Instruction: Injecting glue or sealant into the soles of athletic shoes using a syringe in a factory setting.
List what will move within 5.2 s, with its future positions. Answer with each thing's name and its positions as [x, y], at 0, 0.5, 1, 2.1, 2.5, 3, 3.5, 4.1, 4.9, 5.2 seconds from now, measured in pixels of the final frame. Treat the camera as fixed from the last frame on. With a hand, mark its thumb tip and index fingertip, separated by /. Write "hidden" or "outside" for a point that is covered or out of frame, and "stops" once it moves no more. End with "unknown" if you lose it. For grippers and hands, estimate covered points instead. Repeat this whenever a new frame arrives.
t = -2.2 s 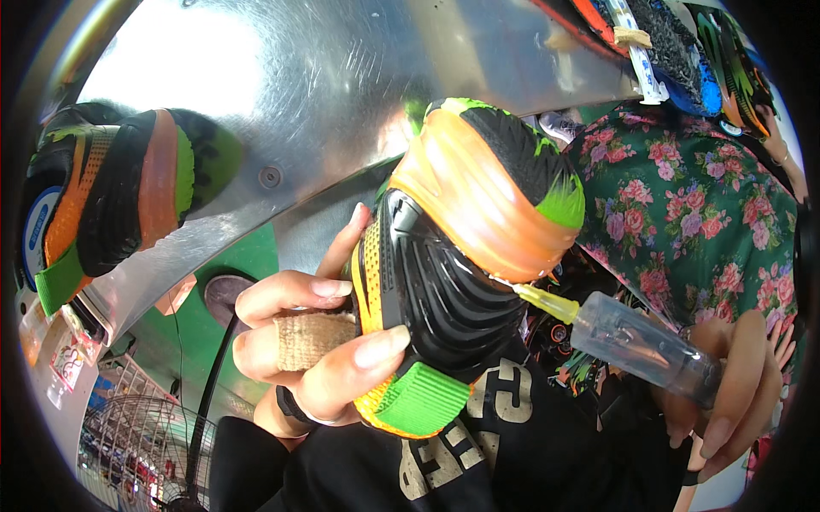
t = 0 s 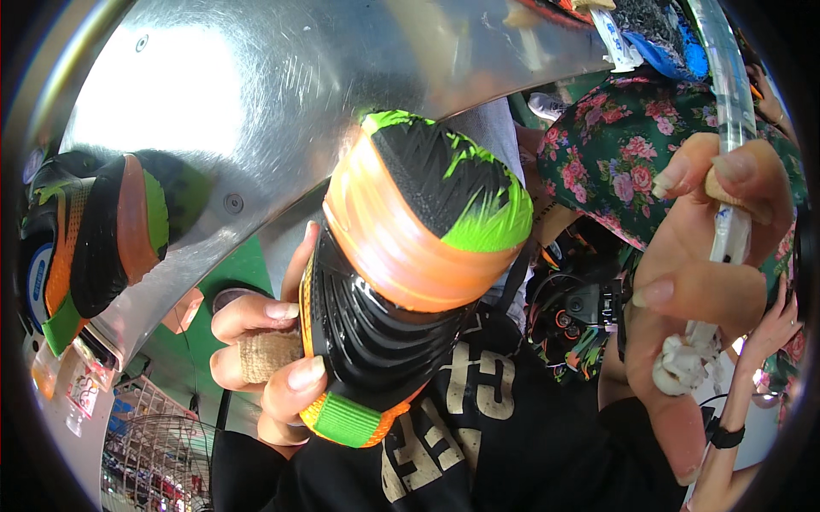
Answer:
black, orange and green athletic shoe: [404, 275] [387, 268] [423, 432] [468, 488] [445, 429] [431, 395] [471, 342] [483, 212] [453, 246] [425, 228]
glue syringe with yellow tip: [733, 179] [705, 162] [682, 150] hidden hidden hidden hidden hidden hidden hidden
left hand: [314, 340]/[285, 296] [342, 338]/[270, 281] [394, 437]/[243, 417] [442, 485]/[294, 457] [453, 425]/[338, 480] [438, 398]/[247, 434] [438, 356]/[201, 308] [499, 283]/[303, 77] [472, 322]/[250, 178] [469, 358]/[235, 205]

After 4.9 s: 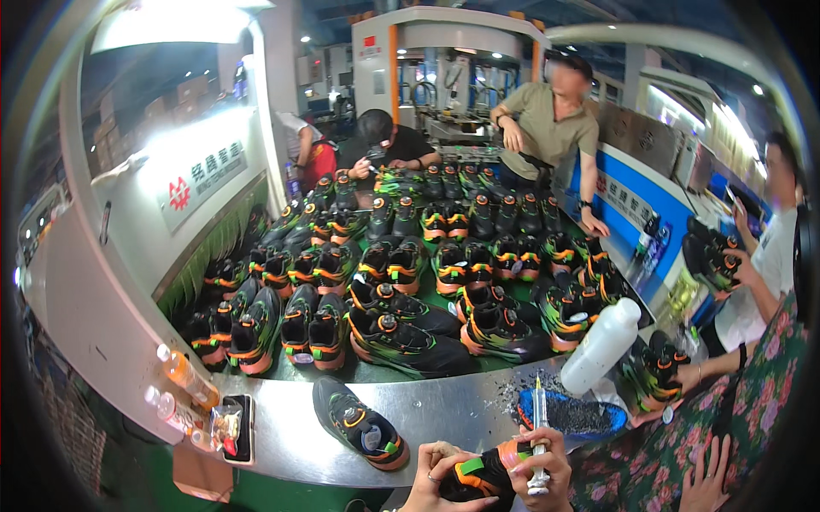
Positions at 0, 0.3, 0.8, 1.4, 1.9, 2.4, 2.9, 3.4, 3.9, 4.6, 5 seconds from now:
black, orange and green athletic shoe: [487, 476] [483, 473] [474, 479] [487, 479] [483, 482] [499, 473] [458, 415] [498, 387] [498, 387] [499, 385] [485, 398]
black, orange and green athletic shoe: [359, 422] [359, 422] [359, 422] [359, 422] [359, 422] [359, 422] [359, 422] [359, 422] [365, 419] [367, 420] [428, 418]
glue syringe with yellow tip: [539, 433] [529, 430] [523, 434] [543, 439] [533, 442] [551, 434] [566, 436] [597, 427] [598, 423] stops
left hand: [487, 501]/[465, 456] [485, 502]/[465, 456] [476, 501]/[456, 458] [489, 506]/[472, 461] [490, 504]/[471, 459] [499, 491]/[496, 451] [470, 460]/[495, 438] [440, 471]/[456, 443] [427, 451]/[419, 431] [410, 456]/[394, 438] [463, 471]/[459, 456]
right hand: [514, 471]/[518, 467] [506, 472]/[509, 469] [496, 476]/[503, 470] [507, 480]/[518, 470] [508, 476]/[510, 465] [526, 472]/[534, 462] [540, 456]/[551, 454] [589, 427]/[595, 414] [592, 431]/[586, 416] [515, 411]/[526, 396] [480, 447]/[480, 437]

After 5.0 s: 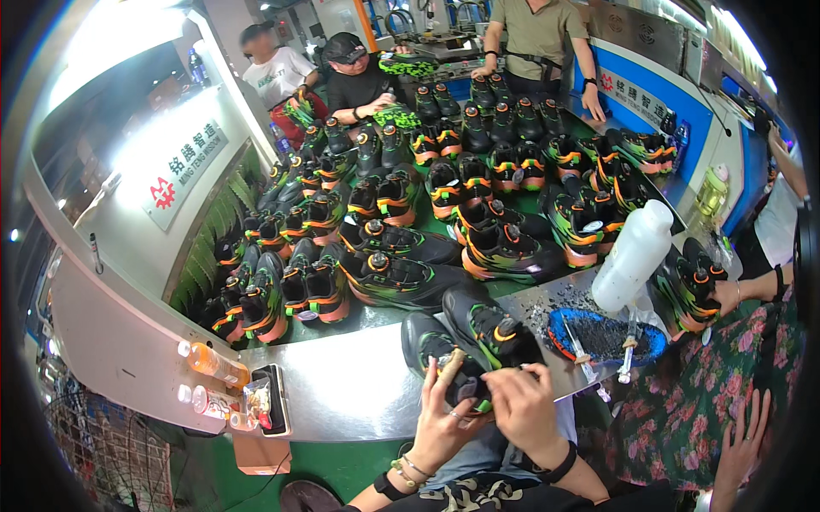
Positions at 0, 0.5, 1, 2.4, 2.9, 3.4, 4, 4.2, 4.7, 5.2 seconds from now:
black, orange and green athletic shoe: [493, 333] [498, 325] [481, 325] [485, 322] [480, 325] [475, 324] [483, 325] [481, 323] [488, 328] [488, 329]
black, orange and green athletic shoe: [442, 358] [459, 358] [424, 360] [452, 354] [447, 361] [443, 363] [451, 363] [451, 362] [456, 367] [454, 369]
black, orange and green athletic shoe: [224, 317] [224, 317] [224, 317] [224, 317] [224, 317] [211, 318] [233, 317] [224, 317] [203, 299] hidden
left hand: [482, 416]/[475, 400] [392, 407]/[378, 381] [368, 404]/[357, 387] [377, 402]/[373, 388] [375, 407]/[370, 393] [219, 295]/[214, 283] [220, 303]/[222, 311] [212, 303]/[210, 310] [202, 291]/[191, 293] [216, 304]/[215, 308]
right hand: [494, 390]/[493, 379] [493, 377]/[518, 365] [462, 369]/[464, 376] [493, 376]/[508, 370] [488, 381]/[508, 376] [485, 381]/[508, 378] [511, 381]/[515, 382] [510, 380]/[515, 381] [518, 387]/[519, 385] [512, 387]/[521, 386]

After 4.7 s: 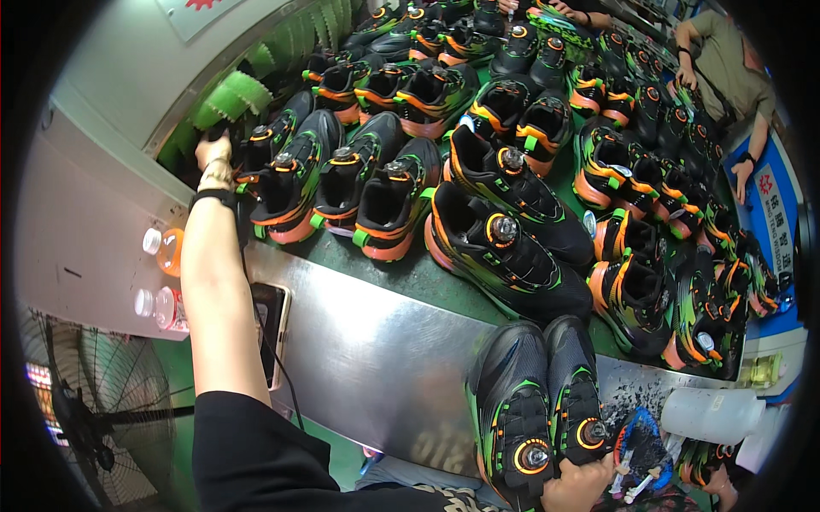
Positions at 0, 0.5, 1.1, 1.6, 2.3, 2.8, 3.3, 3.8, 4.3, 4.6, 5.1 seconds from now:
black, orange and green athletic shoe: [578, 399] [567, 398] [570, 363] [560, 359] [520, 345] [522, 341] [526, 333] [540, 328] [532, 333] [524, 337] [522, 349]
black, orange and green athletic shoe: [515, 416] [503, 415] [509, 378] [499, 376] [459, 354] [460, 353] [469, 349] [481, 343] [473, 349] [466, 350] [461, 369]
left hand: [224, 128]/[209, 127] [240, 146]/[237, 150] [292, 251]/[357, 181] [417, 364]/[419, 336] [397, 352]/[401, 321] [400, 350]/[403, 321] [404, 341]/[405, 313] [411, 338]/[414, 312] [407, 342]/[413, 316] [404, 345]/[410, 318] [407, 349]/[414, 323]
right hand: [556, 473]/[558, 470] [552, 468]/[559, 471] [549, 443]/[564, 449] [536, 446]/[553, 452] [536, 444]/[534, 447] [537, 441]/[533, 444] [541, 439]/[538, 442] [537, 445]/[544, 447] [533, 442]/[541, 444] [531, 441]/[537, 444] [537, 454]/[540, 455]

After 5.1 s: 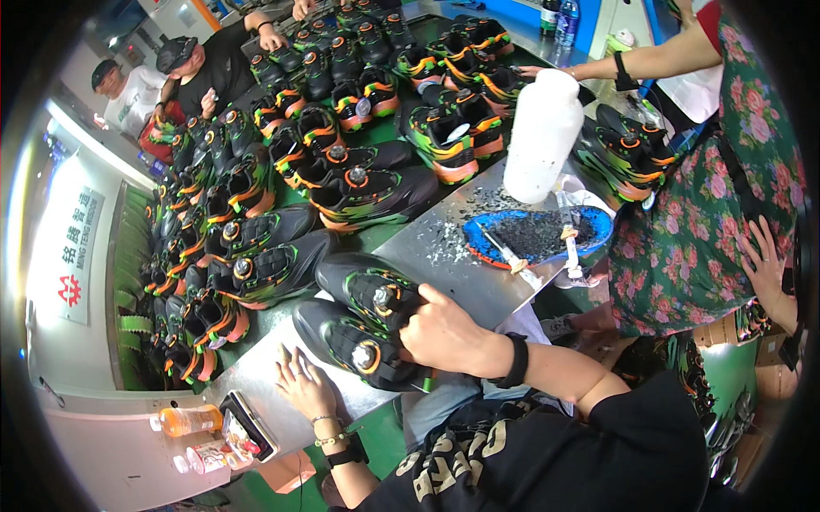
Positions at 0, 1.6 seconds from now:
black, orange and green athletic shoe: [374, 294] [399, 332]
black, orange and green athletic shoe: [355, 346] [396, 390]
right hand: [410, 345]/[420, 343] [462, 171]/[471, 155]

